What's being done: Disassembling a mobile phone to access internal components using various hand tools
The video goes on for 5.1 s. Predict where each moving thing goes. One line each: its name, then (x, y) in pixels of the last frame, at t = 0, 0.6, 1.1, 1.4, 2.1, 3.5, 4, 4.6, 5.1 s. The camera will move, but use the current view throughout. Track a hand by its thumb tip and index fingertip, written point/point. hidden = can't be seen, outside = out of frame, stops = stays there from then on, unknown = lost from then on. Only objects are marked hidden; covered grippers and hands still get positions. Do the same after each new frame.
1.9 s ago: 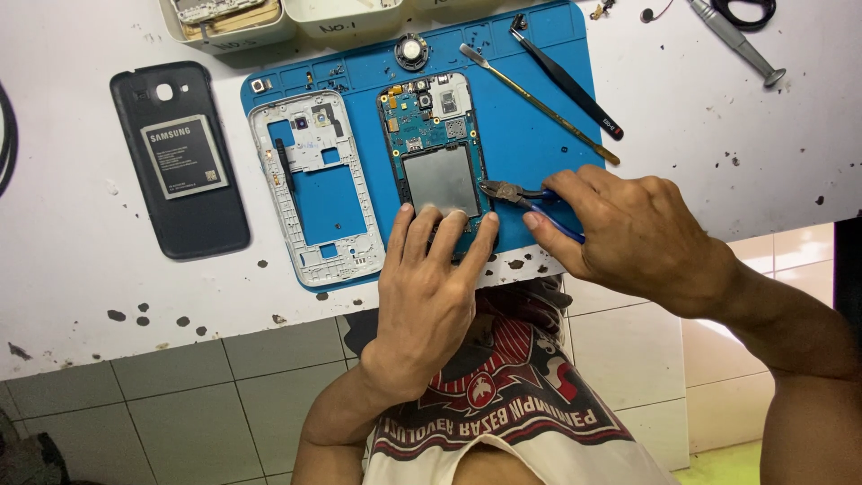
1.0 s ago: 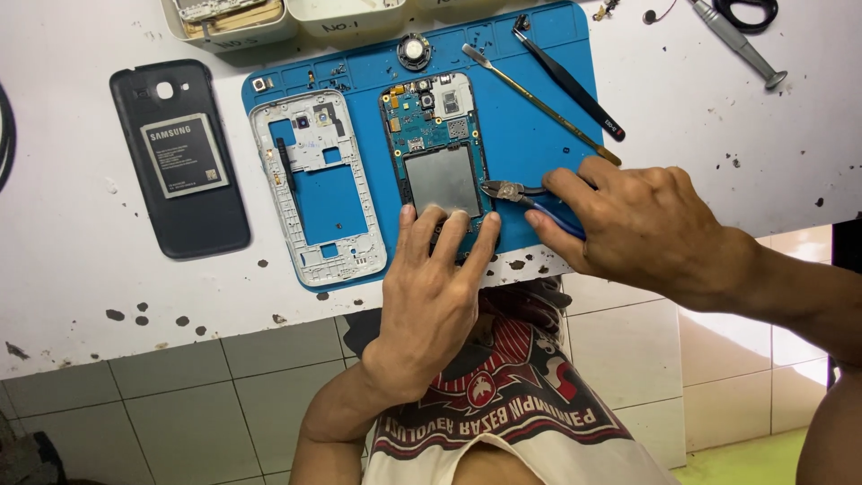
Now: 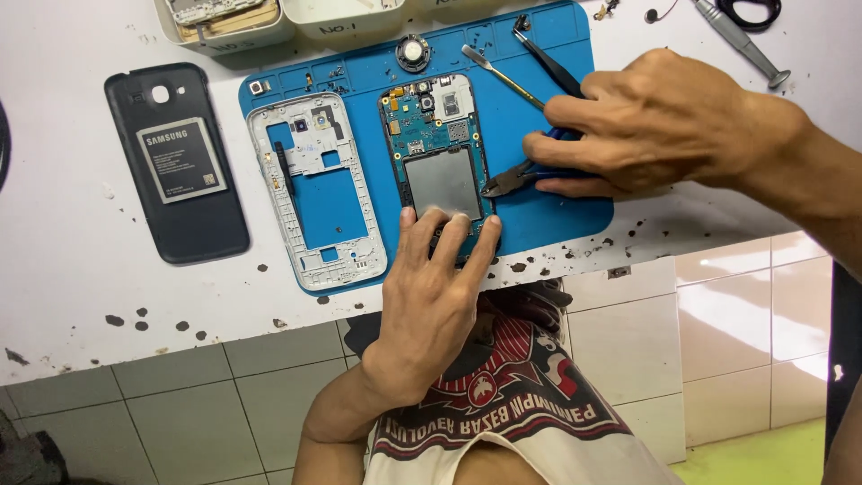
blue-handled cutting pliers: (528, 172) (530, 198) (530, 183) (517, 158) (477, 155) (436, 153) (450, 159) (443, 194) (452, 225)
left hand: (464, 257)/(492, 220) (460, 259)/(491, 221) (464, 257)/(490, 220) (465, 256)/(490, 221) (466, 262)/(492, 222) (440, 263)/(443, 212) (385, 131)/(429, 98) (365, 212)/(400, 150) (433, 296)/(412, 220)
right hand: (547, 192)/(543, 141) (529, 215)/(557, 187) (542, 204)/(543, 157) (548, 169)/(521, 131) (510, 94)/(450, 147) (463, 127)/(406, 137) (480, 274)/(483, 234) (481, 260)/(482, 233) (482, 257)/(481, 234)

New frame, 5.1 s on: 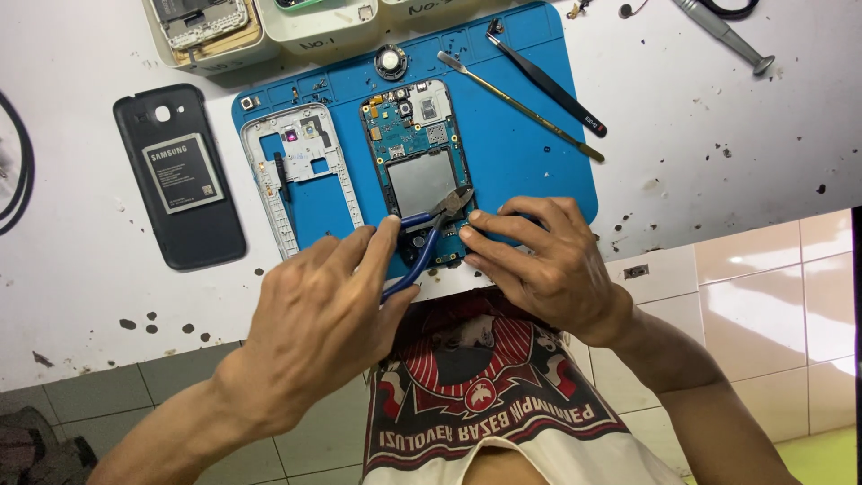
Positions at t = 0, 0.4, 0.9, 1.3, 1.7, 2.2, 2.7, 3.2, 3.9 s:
blue-handled cutting pliers: (434, 225) (457, 232) (466, 235) (466, 233) (468, 236) (513, 221) (523, 185) (460, 145) hidden
left hand: (418, 294)/(394, 222) (478, 299)/(426, 269) (487, 302)/(437, 256) (434, 331)/(415, 272) (420, 298)/(443, 253) (429, 297)/(441, 254) (429, 298)/(441, 255) (428, 297)/(443, 257) (416, 291)/(435, 269)
right hand: (467, 256)/(464, 233) (496, 269)/(503, 232) (439, 295)/(476, 232) (418, 320)/(478, 236) (429, 300)/(477, 240) (527, 300)/(536, 216) (577, 195)/(556, 157) (515, 83)/(424, 115) (397, 185)/(302, 181)

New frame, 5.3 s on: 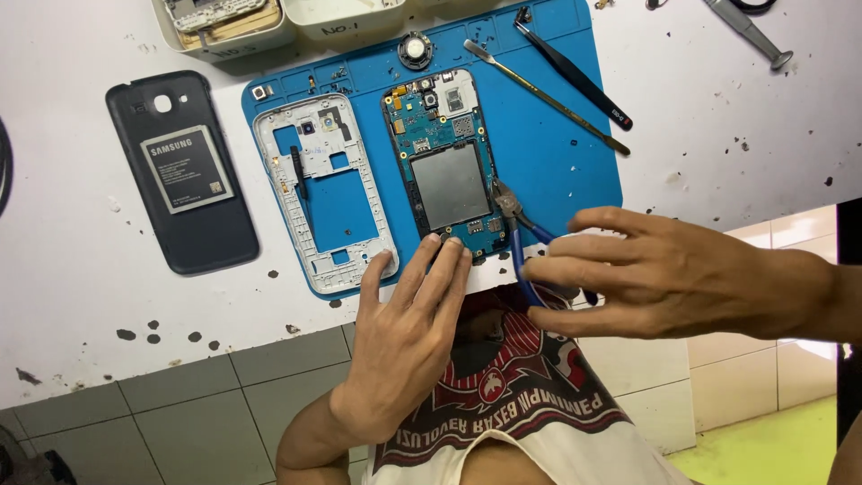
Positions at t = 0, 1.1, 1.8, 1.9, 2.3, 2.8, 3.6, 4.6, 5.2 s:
blue-handled cutting pliers: (520, 226) (548, 175) (428, 156) (424, 159) (450, 186) (485, 221) (541, 205) (539, 137) (537, 94)
left hand: (454, 296)/(467, 253) (453, 296)/(468, 251) (451, 292)/(467, 256) (452, 291)/(466, 257) (440, 301)/(469, 256) (476, 316)/(473, 270) (461, 308)/(470, 253) (482, 307)/(470, 250) (442, 189)/(434, 129)
right hand: (572, 311)/(539, 314) (629, 212)/(578, 124) (419, 165)/(379, 175) (425, 181)/(391, 180) (422, 211)/(349, 227) (492, 321)/(434, 301) (595, 284)/(575, 272) (609, 144)/(566, 101) (545, 132)/(552, 136)

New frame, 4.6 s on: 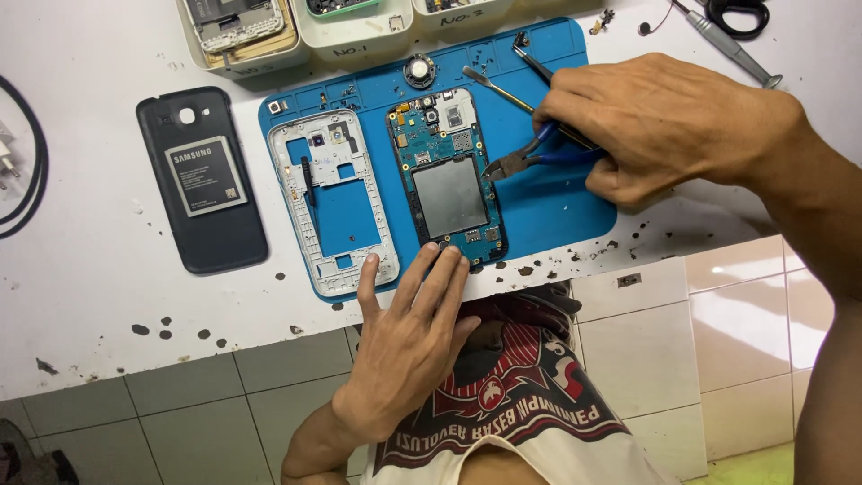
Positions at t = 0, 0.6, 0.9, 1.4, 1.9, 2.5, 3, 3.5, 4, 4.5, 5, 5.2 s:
blue-handled cutting pliers: (533, 156) (527, 117) (531, 114) (666, 53) (698, 11) outside outside outside outside outside outside outside
left hand: (475, 317)/(464, 262) (435, 204)/(428, 149) (411, 136)/(413, 103) (380, 126)/(379, 108) (390, 130)/(393, 118) (388, 140)/(393, 128) (389, 142)/(395, 136) (394, 145)/(400, 137) (395, 139)/(399, 135) (437, 125)/(432, 93) outside outside
right hand: (600, 164)/(559, 124) (534, 153)/(542, 156) (550, 150)/(542, 159) (676, 90)/(695, 63) (702, 63)/(724, 39) outside outside outside outside outside outside outside/(592, 7)

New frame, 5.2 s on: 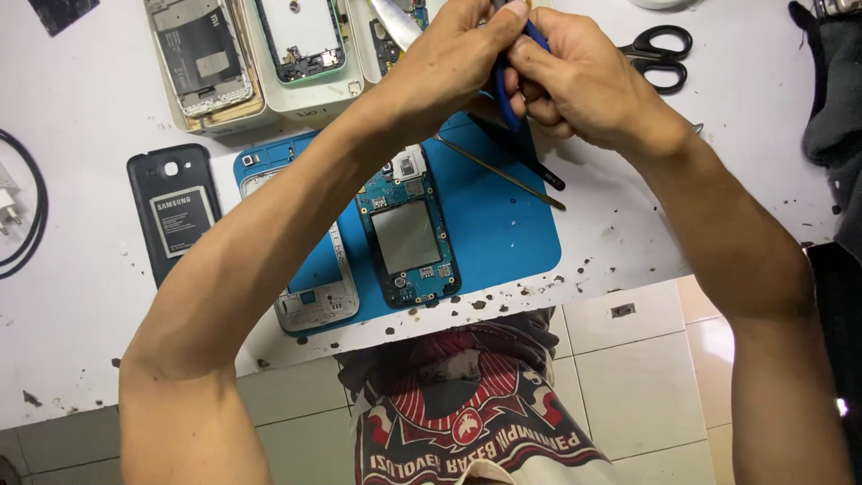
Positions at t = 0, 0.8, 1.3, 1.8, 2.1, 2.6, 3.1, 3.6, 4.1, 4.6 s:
blue-handled cutting pliers: (512, 35) (508, 36) (498, 41) (503, 39) (496, 47) (520, 23) (522, 19) (481, 31) (203, 166) (134, 231)
left hand: (524, 3)/(527, 50) (521, 7)/(524, 53) outside outside outside outside outside (541, 62)/(497, 4) (270, 193)/(250, 195) (196, 230)/(190, 262)
right hand: (512, 38)/(517, 72) (503, 38)/(507, 79) (493, 55)/(508, 66) (496, 55)/(509, 68) (492, 63)/(506, 73) (512, 39)/(527, 54) (556, 11)/(521, 24) (499, 103)/(491, 45) (557, 27)/(554, 35) (546, 26)/(535, 47)

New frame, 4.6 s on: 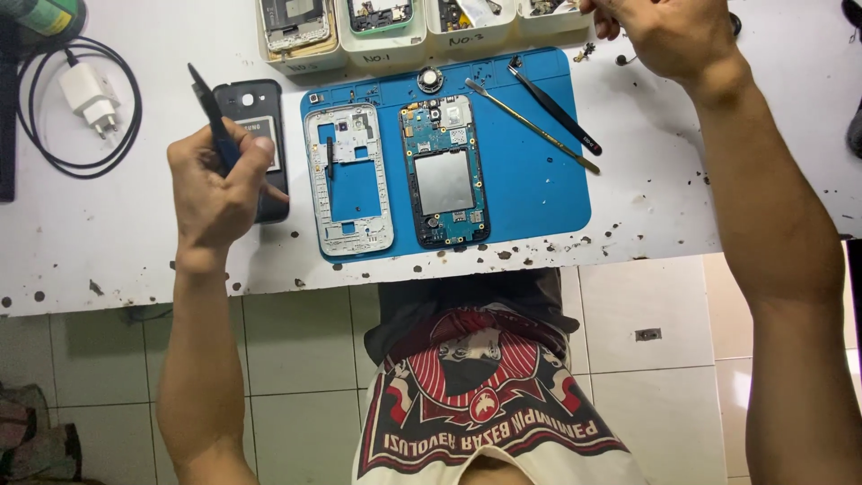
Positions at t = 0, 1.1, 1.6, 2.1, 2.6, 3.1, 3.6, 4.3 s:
blue-handled cutting pliers: (220, 129) (162, 119) (163, 120) (167, 121) stops
left hand: (267, 140)/(257, 169) (175, 124)/(146, 116) (173, 125)/(153, 115) (179, 122)/(162, 106) stops
right hand: outside/(584, 17) (560, 94)/(577, 90) (553, 94)/(569, 87) (550, 95)/(570, 88) (557, 93)/(569, 82) (552, 96)/(566, 80) (448, 225)/(423, 211) (439, 223)/(437, 212)

